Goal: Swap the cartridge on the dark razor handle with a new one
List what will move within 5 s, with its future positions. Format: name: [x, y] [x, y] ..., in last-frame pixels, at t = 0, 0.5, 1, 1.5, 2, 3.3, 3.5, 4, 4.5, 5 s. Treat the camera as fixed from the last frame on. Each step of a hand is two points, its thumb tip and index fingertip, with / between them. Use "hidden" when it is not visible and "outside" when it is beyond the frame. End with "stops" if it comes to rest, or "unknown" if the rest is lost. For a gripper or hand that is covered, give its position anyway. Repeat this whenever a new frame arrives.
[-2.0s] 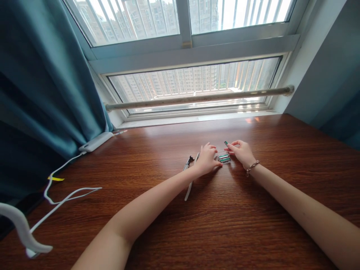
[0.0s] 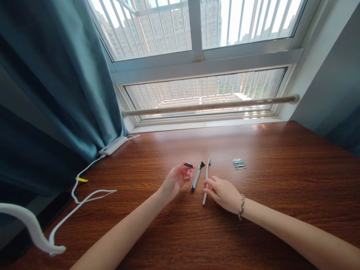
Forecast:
black and green razor cartridge: [188, 165] [201, 164] [204, 169] [206, 174] [207, 174] [206, 172] [207, 173] [206, 174] [206, 176] [209, 181]
white toothbrush: [206, 182] [225, 165] [220, 178] [221, 174] [222, 173] [221, 177] [223, 172] [219, 182] [219, 181] [221, 179]
left hand: [185, 163]/[194, 168] [197, 162]/[206, 164] [201, 171]/[208, 165] [205, 178]/[210, 168] [206, 179]/[209, 168] [208, 181]/[208, 168] [208, 181]/[208, 169] [209, 183]/[206, 172] [209, 184]/[203, 173] [211, 188]/[207, 175]
right hand: [205, 189]/[206, 188] [230, 179]/[229, 169] [231, 194]/[223, 186] [235, 189]/[227, 180] [237, 186]/[230, 177] [236, 188]/[230, 181] [237, 186]/[231, 179] [235, 193]/[227, 185] [234, 192]/[226, 184] [237, 191]/[229, 181]

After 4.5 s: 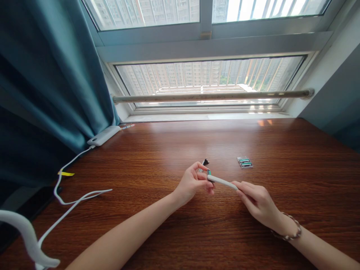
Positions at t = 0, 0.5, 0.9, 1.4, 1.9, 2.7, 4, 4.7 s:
black and green razor cartridge: [209, 175] [213, 181] [216, 182] [215, 182] [217, 183] [211, 175] stops
white toothbrush: [224, 182] [228, 180] [226, 181] [230, 178] [222, 189] [228, 178] [229, 176] [229, 180]
left hand: [213, 185]/[206, 172] [216, 189]/[211, 174] [218, 191]/[214, 176] [219, 194]/[215, 175] [221, 198]/[217, 177] [213, 180]/[213, 176] [215, 188]/[212, 170] [215, 187]/[215, 169]
right hand: [239, 193]/[230, 184] [242, 192]/[234, 181] [242, 192]/[234, 181] [244, 191]/[236, 180] [240, 197]/[231, 186] [243, 189]/[236, 181] stops

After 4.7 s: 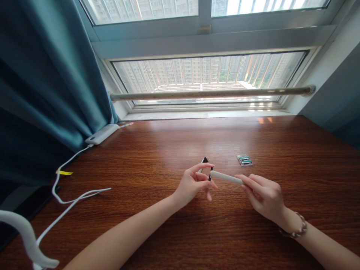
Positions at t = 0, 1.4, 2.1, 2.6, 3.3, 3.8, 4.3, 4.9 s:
black and green razor cartridge: [211, 174] [208, 171] [206, 167] [207, 167] [210, 172] [211, 175] stops
white toothbrush: [228, 178] [226, 179] [226, 174] [230, 172] [227, 181] [228, 174] [229, 174] [231, 171]
left hand: [214, 185]/[214, 168] [211, 177]/[211, 167] [204, 171]/[214, 163] [207, 170]/[212, 162] [213, 182]/[214, 164] [211, 183]/[212, 168] [210, 182]/[209, 161] [214, 188]/[213, 171]

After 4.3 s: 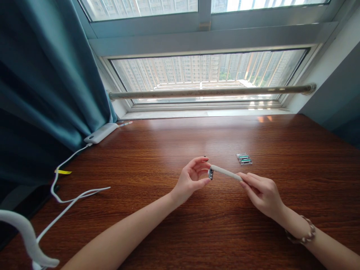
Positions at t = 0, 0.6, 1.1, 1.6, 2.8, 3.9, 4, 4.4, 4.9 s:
white toothbrush: [228, 173] [231, 170] [227, 181] [228, 176] [226, 178] [227, 173] [229, 170] [231, 170] [232, 168]
left hand: [210, 181]/[208, 160] [214, 187]/[213, 169] [214, 184]/[214, 167] [214, 182]/[213, 166] [211, 178]/[212, 172] [213, 185]/[213, 164] [213, 184]/[211, 163] stops

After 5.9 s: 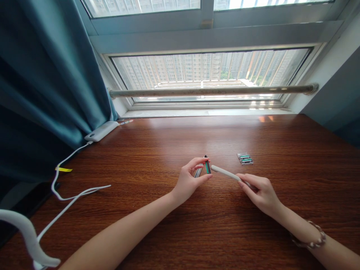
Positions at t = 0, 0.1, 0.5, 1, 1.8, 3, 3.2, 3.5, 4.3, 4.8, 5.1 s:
black and green razor cartridge: [208, 167] [209, 169] [209, 170] [211, 172] [212, 174] [211, 172] [211, 171] [210, 170] [211, 168] [209, 171] [208, 171]
white toothbrush: [228, 174] [229, 175] [227, 176] [226, 177] [229, 172] [238, 166] [238, 166] [241, 165] [250, 164] [256, 168] [256, 168]
left hand: [212, 176]/[211, 161] [213, 177]/[212, 162] [213, 178]/[212, 163] [214, 181]/[211, 165] [215, 183]/[208, 158] [213, 180]/[211, 166] [213, 179]/[211, 165] [212, 178]/[210, 164] [210, 173]/[211, 166] [203, 162]/[211, 176] [204, 163]/[214, 170]
right hand: [241, 184]/[235, 179] [241, 185]/[234, 179] [241, 186]/[233, 178] [241, 185]/[234, 177] [242, 182]/[237, 175] [242, 174]/[239, 169] [243, 175]/[239, 169] [244, 173]/[242, 167] [249, 170]/[251, 167] [214, 182]/[205, 164] [211, 182]/[204, 164]

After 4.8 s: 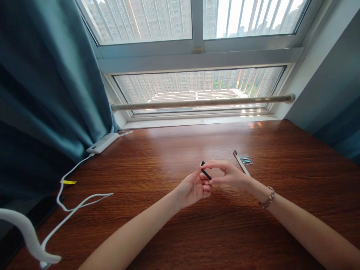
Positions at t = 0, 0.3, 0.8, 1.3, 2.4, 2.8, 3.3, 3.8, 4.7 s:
black and green razor cartridge: [206, 175] [205, 175] [205, 173] [206, 173] [208, 169] [208, 169] [205, 173] [206, 174] [212, 165]
black and silver razor handle: [201, 164] [201, 164] [201, 164] [201, 164] [198, 172] [197, 174] [195, 184] [195, 184] [203, 182]
left hand: [201, 167]/[209, 179] [201, 168]/[211, 174] [205, 174]/[208, 174] [205, 173]/[209, 173] [198, 175]/[196, 174] [199, 170]/[198, 170] [205, 171]/[209, 174] [206, 173]/[208, 176] [204, 172]/[213, 181]
right hand: [211, 184]/[202, 168] [208, 185]/[202, 169] [208, 179]/[204, 167] [206, 181]/[205, 168] [211, 174]/[208, 165] [207, 176]/[209, 165] [206, 180]/[205, 168] [208, 181]/[205, 169] [217, 171]/[210, 163]

